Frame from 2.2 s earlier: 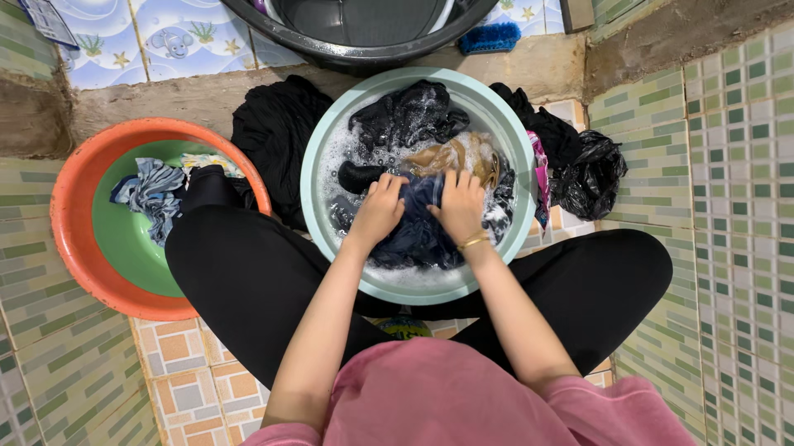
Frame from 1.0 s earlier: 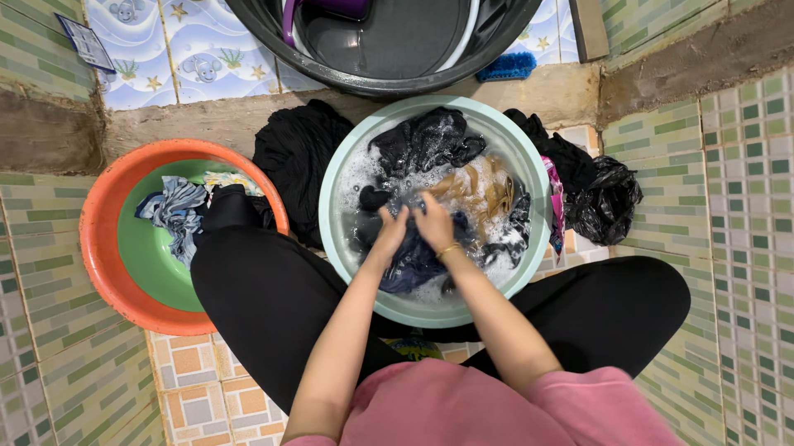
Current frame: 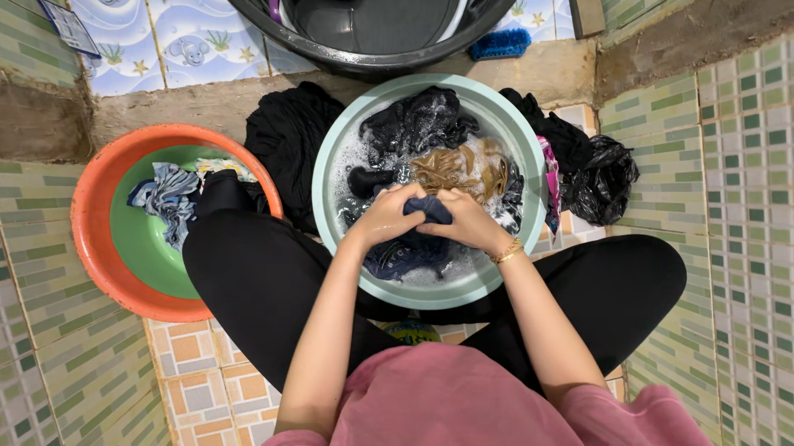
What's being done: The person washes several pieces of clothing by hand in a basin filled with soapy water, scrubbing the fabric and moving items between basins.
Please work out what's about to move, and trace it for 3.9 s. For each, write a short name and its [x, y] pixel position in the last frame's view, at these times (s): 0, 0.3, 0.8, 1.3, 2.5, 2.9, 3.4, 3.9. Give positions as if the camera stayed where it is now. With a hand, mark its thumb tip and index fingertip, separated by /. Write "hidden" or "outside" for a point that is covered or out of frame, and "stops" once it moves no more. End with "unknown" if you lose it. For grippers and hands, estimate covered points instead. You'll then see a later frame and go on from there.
navy blue garment: [416, 233] [429, 224] [402, 233] [411, 230] [406, 233] [404, 233] [410, 231] [419, 229]
left hand: [421, 218]/[422, 205] [411, 226]/[410, 213] [393, 216]/[387, 195] [400, 176]/[404, 184] [397, 176]/[406, 186] [389, 198]/[388, 191] [391, 200]/[404, 184] [409, 190]/[410, 188]
right hand: [427, 229]/[426, 211] [453, 213]/[448, 205] [398, 204]/[401, 183] [387, 206]/[396, 198] [401, 180]/[406, 186] [406, 198]/[410, 186] [385, 215]/[392, 203] [438, 170]/[438, 174]

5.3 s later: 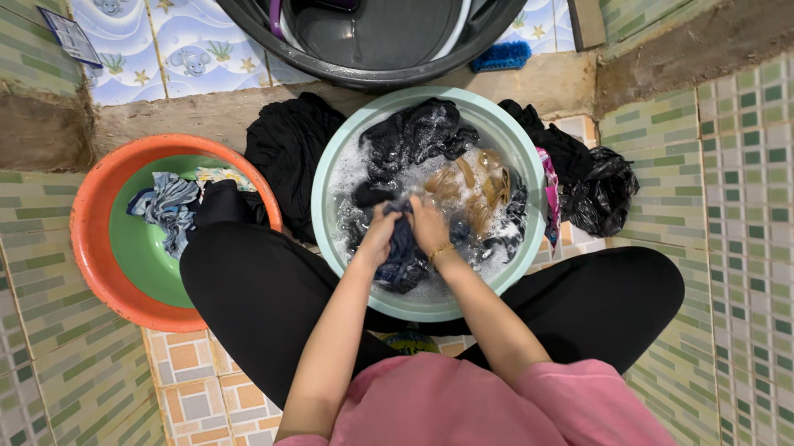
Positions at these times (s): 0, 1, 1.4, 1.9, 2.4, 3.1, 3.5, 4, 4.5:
navy blue garment: [402, 248] [403, 235] [402, 246] [417, 240] [432, 190] [413, 238] [426, 249] [432, 223] [401, 232]
left hand: [397, 214]/[393, 203] [394, 204]/[388, 195] [384, 192]/[398, 199] [409, 188]/[410, 200] [414, 163]/[401, 178] [389, 223]/[384, 193] [413, 236]/[415, 213] [410, 218]/[392, 202] [397, 203]/[392, 191]
right hand: [407, 212]/[410, 192] [401, 213]/[410, 197] [390, 212]/[398, 211] [430, 192]/[438, 198] [487, 167]/[489, 175] [433, 223]/[442, 199] [437, 244]/[447, 232] [472, 207]/[471, 194] [404, 208]/[404, 185]

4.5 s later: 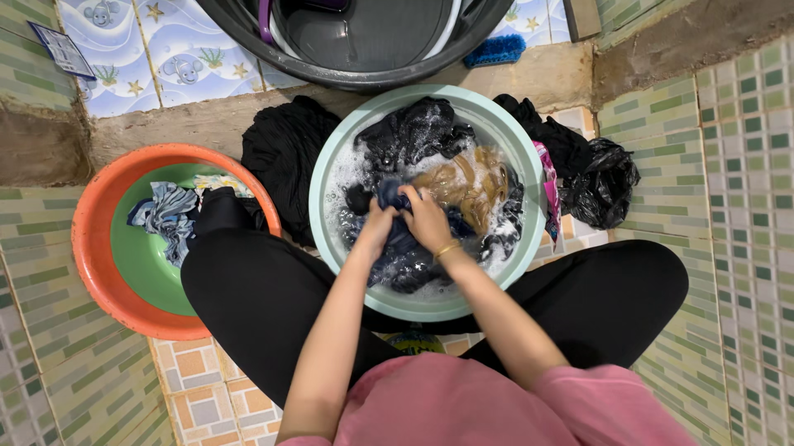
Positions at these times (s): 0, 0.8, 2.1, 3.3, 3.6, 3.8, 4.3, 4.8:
navy blue garment: [401, 238] [412, 234] [415, 219] [403, 245] [407, 241] [412, 240] [418, 249] [413, 237]
left hand: [396, 209]/[390, 197] [399, 185]/[413, 190] [402, 202]/[398, 193] [383, 205]/[380, 199] [389, 189]/[399, 191] [397, 189]/[410, 197] [423, 227]/[413, 211] [390, 197]/[392, 192]
right hand: [403, 214]/[402, 191] [411, 185]/[418, 187] [424, 198]/[437, 170] [413, 216]/[405, 200] [392, 222]/[404, 213] [393, 213]/[399, 214] [422, 194]/[437, 191] [443, 241]/[442, 221]

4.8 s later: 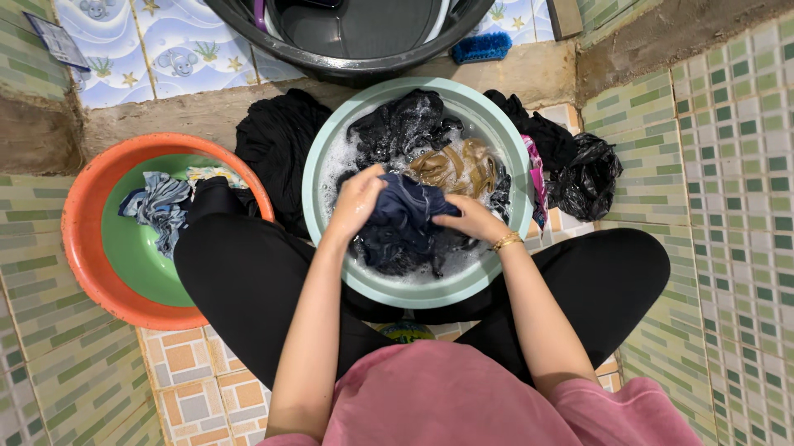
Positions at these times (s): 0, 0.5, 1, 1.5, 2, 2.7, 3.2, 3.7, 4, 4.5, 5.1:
navy blue garment: [403, 219] [419, 226] [428, 217] [396, 220] [396, 220] [401, 228] [413, 213] [403, 227] [412, 213] [427, 216] [438, 240]
left hand: [381, 179]/[382, 175] [415, 220]/[412, 191] [415, 210]/[418, 179] [397, 202]/[384, 183] [386, 178]/[394, 184] [384, 187]/[384, 185] [398, 177]/[409, 181] [389, 207]/[384, 186] [411, 210]/[416, 184] [413, 226]/[409, 184] [455, 278]/[424, 194]
right hand: [433, 223]/[432, 205] [431, 231]/[432, 203] [472, 205]/[462, 187] [398, 197]/[409, 181] [376, 208]/[389, 202] [394, 195]/[403, 180] [412, 170]/[424, 171] [408, 202]/[412, 185] [405, 203]/[417, 164] [412, 218]/[436, 169] [431, 232]/[447, 213]

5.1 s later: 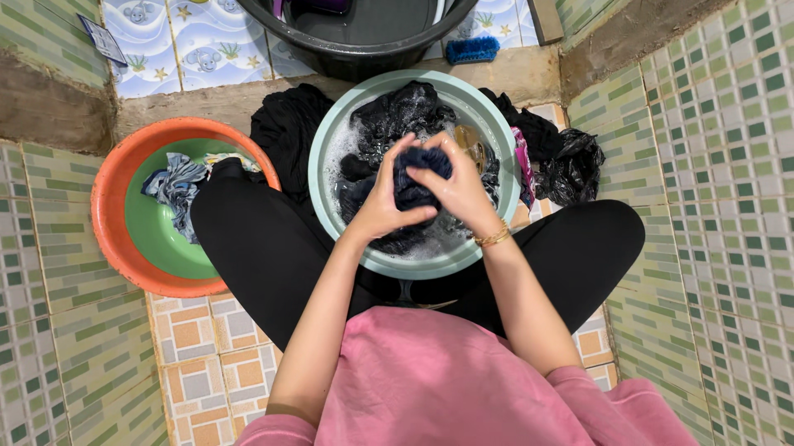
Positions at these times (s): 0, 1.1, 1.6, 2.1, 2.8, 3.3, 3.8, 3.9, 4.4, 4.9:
navy blue garment: [418, 180] [428, 190] [429, 174] [449, 168] [452, 164] [367, 123] [202, 213] [199, 227] [180, 221] [180, 221]
left hand: [432, 213]/[406, 138] [433, 201]/[447, 159] [433, 168]/[437, 146] [444, 218]/[422, 160] [443, 205]/[424, 164] [332, 184]/[293, 136] [103, 281]/[39, 278] [103, 285]/[51, 285] [93, 248]/[82, 236] [287, 182]/[289, 172]
right hand: [412, 173]/[426, 156] [401, 221]/[417, 172] [409, 190]/[418, 176] [421, 167]/[419, 160] [429, 153]/[435, 152] [337, 160]/[336, 129] [126, 245]/[121, 222] [110, 253]/[103, 235] [120, 224]/[110, 215] [309, 182]/[304, 170]

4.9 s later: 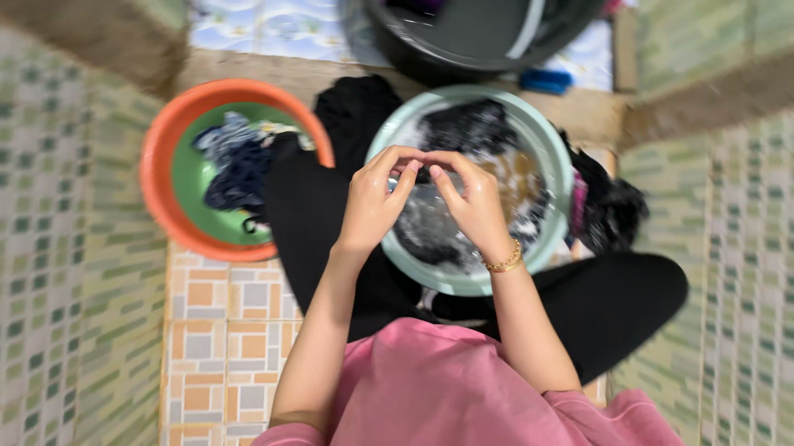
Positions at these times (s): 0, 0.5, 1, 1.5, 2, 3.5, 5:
black and white patterned garment: [526, 229] [526, 229] [482, 240] [460, 197] [448, 198] [508, 210] [492, 215]
left hand: [417, 165]/[420, 156] [458, 216]/[458, 211] [472, 233]/[477, 212] [453, 172]/[451, 169] [441, 192]/[436, 175] [500, 227]/[487, 206] [482, 202]/[484, 199]
right hand: [433, 170]/[428, 157] [492, 217]/[505, 203] [495, 217]/[495, 219] [498, 193]/[501, 179] [478, 217]/[486, 212] [550, 217]/[554, 210] [543, 235]/[548, 213]

